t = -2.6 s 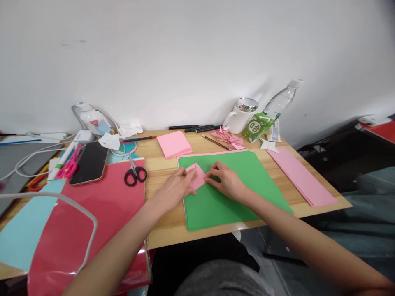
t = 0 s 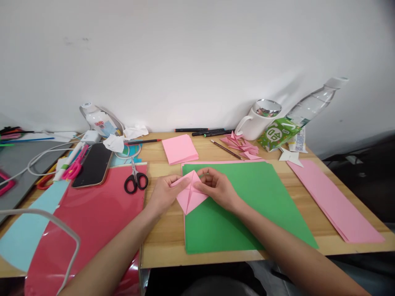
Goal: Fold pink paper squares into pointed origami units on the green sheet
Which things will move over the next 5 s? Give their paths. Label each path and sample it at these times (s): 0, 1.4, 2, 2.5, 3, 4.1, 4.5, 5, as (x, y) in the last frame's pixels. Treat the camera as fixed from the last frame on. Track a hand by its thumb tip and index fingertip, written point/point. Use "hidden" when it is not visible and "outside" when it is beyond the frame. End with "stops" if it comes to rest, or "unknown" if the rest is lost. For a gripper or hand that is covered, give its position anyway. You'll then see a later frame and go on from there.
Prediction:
folded pink origami paper: (191, 192) (192, 182) (192, 185) (196, 189) (197, 190) (208, 190) stops
left hand: (193, 179)/(188, 189) (193, 181)/(195, 178) (191, 178)/(194, 174) (194, 180)/(195, 182) (196, 181)/(194, 187) (200, 200)/(211, 184) (200, 200)/(210, 180) (204, 200)/(203, 175)
right hand: (194, 183)/(197, 178) (200, 183)/(196, 176) (200, 185)/(197, 178) (201, 183)/(198, 176) (194, 214)/(195, 210) (212, 209)/(209, 212) (212, 202)/(208, 205) (212, 197)/(211, 193)

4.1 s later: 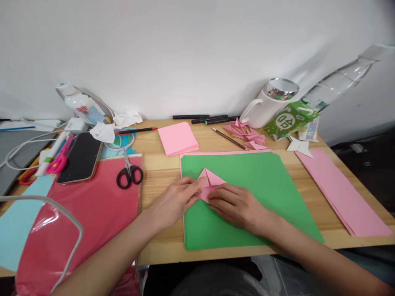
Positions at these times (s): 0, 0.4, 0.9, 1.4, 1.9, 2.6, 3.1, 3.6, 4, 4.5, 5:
left hand: (200, 196)/(212, 179) (200, 196)/(212, 174) (204, 195)/(204, 169) (195, 190)/(204, 172) (196, 189)/(199, 182) (210, 211)/(207, 202) (207, 214)/(205, 200) (204, 214)/(206, 199) (202, 196)/(206, 193) (204, 194)/(209, 202) (204, 192)/(207, 194)
right hand: (213, 206)/(209, 208) (213, 198)/(209, 201) (213, 192)/(212, 188) (212, 192)/(213, 195) (213, 190)/(207, 190) (210, 189)/(207, 189) (211, 189)/(207, 191) (211, 186)/(207, 191) (212, 202)/(213, 190) (213, 197)/(216, 200) (213, 193)/(213, 193)

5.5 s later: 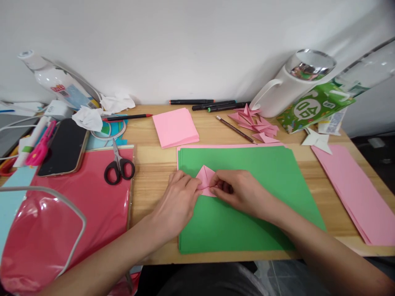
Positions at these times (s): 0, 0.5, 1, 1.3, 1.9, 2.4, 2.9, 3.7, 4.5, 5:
left hand: (202, 191)/(203, 193) (204, 190)/(202, 195) (200, 190)/(201, 195) (205, 196)/(204, 193) (204, 193)/(206, 200) (203, 192)/(207, 198) (206, 192)/(203, 196) (205, 224)/(205, 205) (207, 226)/(204, 207) (205, 220)/(202, 207)

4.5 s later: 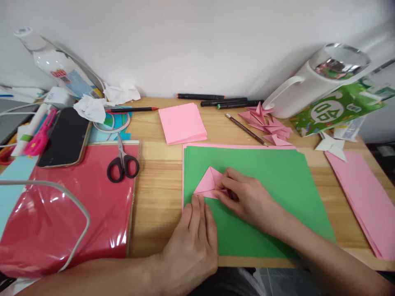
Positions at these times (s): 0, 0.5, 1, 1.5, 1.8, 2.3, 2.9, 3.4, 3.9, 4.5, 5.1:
folded pink origami paper: (210, 184) (211, 184) (211, 184) (214, 184) (214, 184) (215, 185) (218, 187) stops
left hand: (213, 229)/(210, 209) (211, 223)/(208, 209) (212, 200)/(204, 205) (205, 192)/(213, 194) (200, 189)/(214, 193) (195, 190)/(218, 196) (202, 191)/(211, 194) (205, 194)/(211, 194) (200, 191)/(214, 195) (196, 187)/(204, 181) (201, 196)/(209, 183)
right hand: (217, 191)/(220, 196) (216, 191)/(220, 196) (216, 191)/(220, 194) (219, 192)/(221, 188) (222, 198)/(224, 197) (220, 198)/(219, 202) (235, 206)/(230, 207) (218, 207)/(210, 201) (242, 211)/(237, 212) (218, 178)/(213, 172) (221, 173)/(216, 170)

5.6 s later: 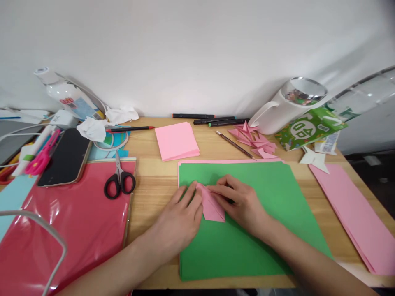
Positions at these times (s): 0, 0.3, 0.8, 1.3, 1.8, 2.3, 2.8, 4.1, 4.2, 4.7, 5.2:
left hand: (198, 212)/(202, 199) (197, 214)/(202, 198) (197, 215)/(204, 198) (198, 215)/(203, 198) (201, 218)/(205, 201) (200, 219)/(206, 201) (201, 218)/(206, 201) (203, 219)/(206, 201) (203, 217)/(205, 201) (197, 212)/(207, 197) (198, 220)/(207, 204)
right hand: (216, 192)/(205, 188) (218, 194)/(205, 192) (217, 201)/(209, 203) (215, 209)/(207, 203) (216, 213)/(215, 218) (216, 213)/(215, 217) (217, 213)/(214, 217) (217, 213)/(212, 215) (217, 213)/(210, 214) (219, 211)/(215, 215) (220, 208)/(211, 210)

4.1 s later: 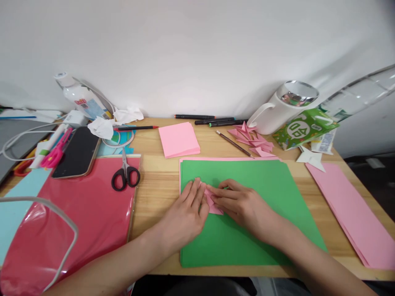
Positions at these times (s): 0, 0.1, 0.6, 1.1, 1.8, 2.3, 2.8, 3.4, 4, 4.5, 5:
left hand: (203, 211)/(205, 196) (202, 210)/(205, 196) (197, 205)/(207, 191) (198, 213)/(207, 198) (198, 213)/(206, 199) (199, 214)/(206, 199) (197, 208)/(207, 193) (195, 208)/(207, 191) (197, 212)/(213, 200) (203, 213)/(213, 200) (196, 207)/(204, 202)
right hand: (216, 205)/(211, 208) (216, 204)/(209, 206) (217, 203)/(213, 208) (218, 200)/(210, 203) (218, 199)/(207, 195) (218, 199)/(208, 200) (219, 205)/(210, 207) (222, 197)/(219, 202) (216, 189)/(215, 193) (204, 177)/(203, 185) (206, 184)/(209, 188)

